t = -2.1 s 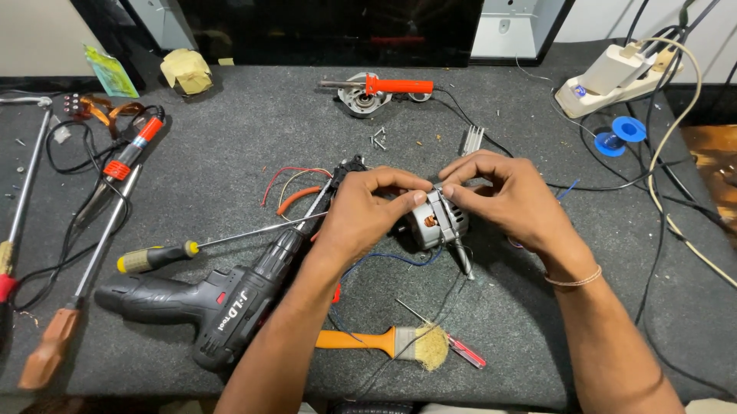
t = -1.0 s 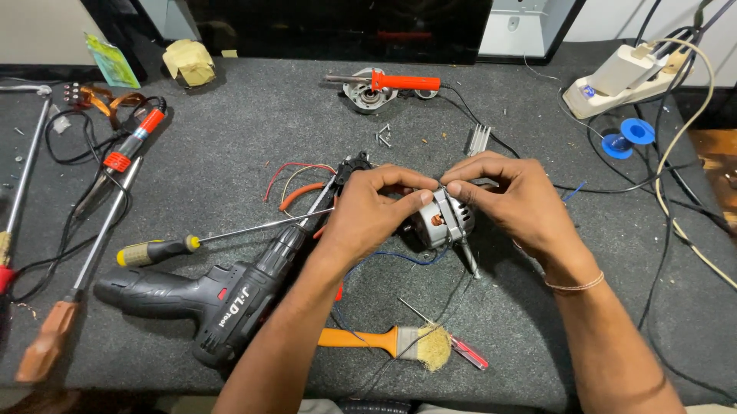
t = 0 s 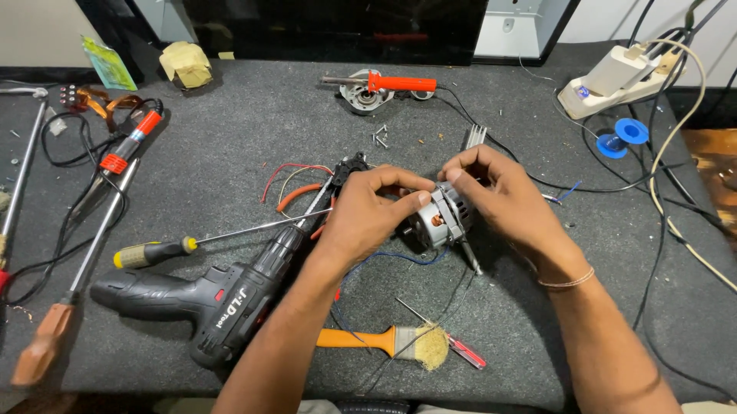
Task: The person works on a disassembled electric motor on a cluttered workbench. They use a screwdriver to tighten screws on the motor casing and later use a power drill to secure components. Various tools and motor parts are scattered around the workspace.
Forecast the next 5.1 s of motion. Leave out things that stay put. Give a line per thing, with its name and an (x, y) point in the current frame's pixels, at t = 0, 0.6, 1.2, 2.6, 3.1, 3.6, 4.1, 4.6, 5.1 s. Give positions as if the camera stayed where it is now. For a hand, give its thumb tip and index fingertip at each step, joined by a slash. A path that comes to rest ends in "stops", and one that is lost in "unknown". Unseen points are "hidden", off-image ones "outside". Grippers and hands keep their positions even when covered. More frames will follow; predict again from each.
left hand: (428, 197)/(432, 182) (429, 200)/(431, 184) (430, 202)/(432, 185) (434, 200)/(435, 184) (437, 203)/(437, 186) (438, 203)/(438, 186) (438, 206)/(438, 188) (433, 190)/(430, 182) (472, 255)/(431, 196)
right hand: (449, 171)/(446, 171) (439, 179)/(444, 174) (447, 169)/(446, 172) (436, 174)/(430, 183) (438, 167)/(449, 204) (440, 182)/(443, 201) (438, 182)/(437, 199) (438, 162)/(442, 190) (461, 141)/(440, 186)

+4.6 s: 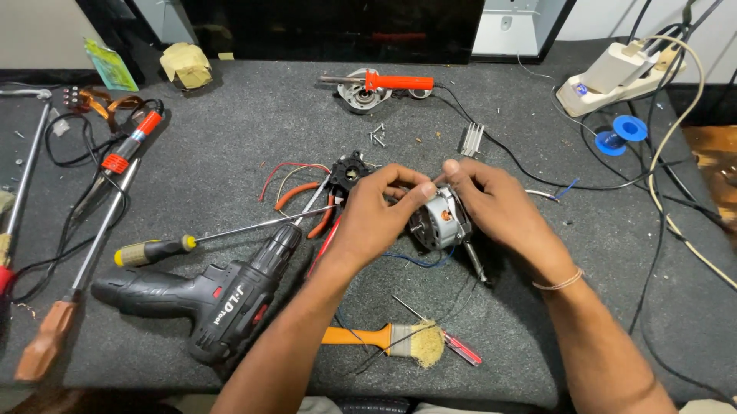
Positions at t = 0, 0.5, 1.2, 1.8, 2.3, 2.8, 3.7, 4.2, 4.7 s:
silver electric motor: (440, 220) (447, 214) (457, 194) (462, 222) (458, 228) stops
left hand: (430, 187)/(427, 180) (469, 252)/(428, 193) (436, 201)/(488, 207) (417, 232)/(455, 180) (414, 186)/(414, 145) (368, 167)/(359, 139) (368, 125)/(371, 126) (424, 201)/(432, 186) (465, 278)/(471, 270)
right hand: (435, 160)/(439, 188) (457, 138)/(437, 184) (488, 132)/(475, 133) (464, 169)/(468, 192) (500, 192)/(476, 200) (518, 122)/(503, 141) (508, 130)/(499, 147) (511, 123)/(502, 144) (479, 142)/(472, 167)

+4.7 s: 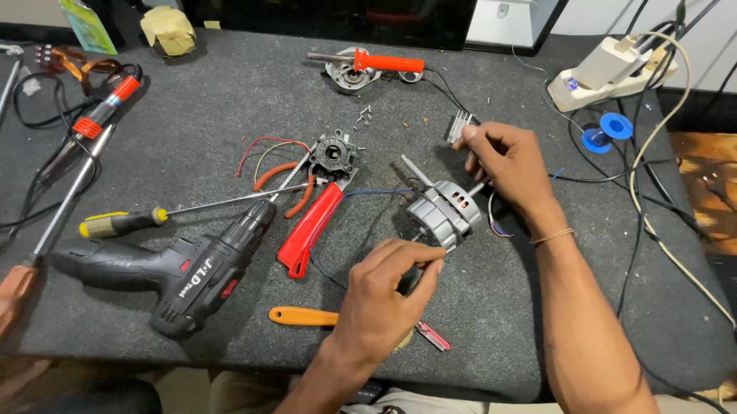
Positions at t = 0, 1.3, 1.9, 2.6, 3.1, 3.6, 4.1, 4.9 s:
red utility knife: (313, 225) (313, 225) (313, 225) (313, 225) (318, 212) (303, 242) (330, 239) (330, 239)
black plastic motor part with wires: (334, 153) (334, 153) (334, 153) (334, 153) (334, 153) (334, 153) (334, 153) (295, 135)
left hand: (438, 261)/(444, 254) (437, 242)/(450, 240) (462, 235)/(465, 209) (450, 247)/(450, 220) (324, 247)/(303, 216) (294, 252)/(290, 231) (334, 216)/(313, 179) (282, 150)/(273, 107)
right hand: (465, 128)/(457, 153) (458, 148)/(459, 178) (457, 153)/(458, 177) (479, 134)/(469, 158) (500, 118)/(489, 135) (495, 126)/(491, 135) (494, 123)/(489, 128) (495, 118)/(491, 124)

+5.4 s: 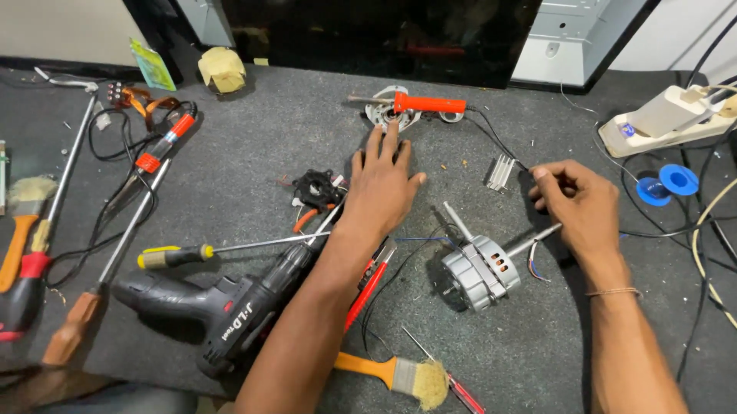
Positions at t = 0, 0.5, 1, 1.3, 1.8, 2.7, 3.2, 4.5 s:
orange soldering iron: (408, 102) (408, 102) (404, 113) (406, 116) (407, 118) (413, 107) stops
silver motor end cap: (391, 109) (391, 109) (388, 124) (390, 127) (391, 128) (398, 118) stops
left hand: (422, 174)/(404, 143) (422, 203)/(412, 167) (392, 167)/(390, 140) (381, 193)/(387, 141) (376, 189)/(387, 146) (397, 183)/(386, 140) (412, 193)/(413, 191) (389, 179)/(400, 165)
right hand: (537, 171)/(530, 177) (537, 175)/(530, 180) (535, 176)/(528, 181) (534, 176)/(528, 181) (533, 178)/(527, 182) (576, 160)/(568, 162) (597, 164)/(587, 168) (589, 160)/(582, 166)

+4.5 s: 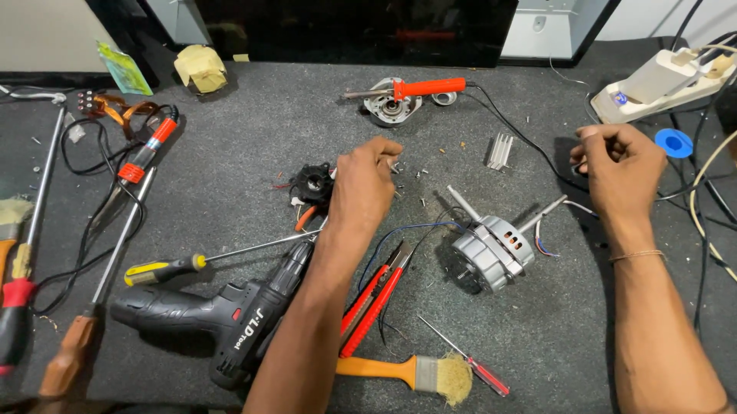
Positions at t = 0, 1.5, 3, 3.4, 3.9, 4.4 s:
red utility knife: (374, 299) (374, 299) (374, 299) (374, 299) (394, 287) (360, 272)
black cordless drill: (235, 322) (235, 322) (221, 308) (215, 312) stops
yellow and black screwdriver: (198, 262) (198, 262) (169, 272) (187, 258) stops
orange-handled cutting pliers: (309, 219) hidden (328, 220) (323, 232) stops
left hand: (388, 164)/(398, 149) (362, 174)/(348, 150) (325, 220)/(312, 179) (348, 229)/(351, 197) (404, 323)/(368, 264) (362, 287)/(362, 262)
right hand: (587, 130)/(580, 136) (573, 133)/(568, 140) (564, 135)/(557, 141) (562, 137)/(558, 141) (564, 136)/(561, 144) (560, 141)/(554, 148)

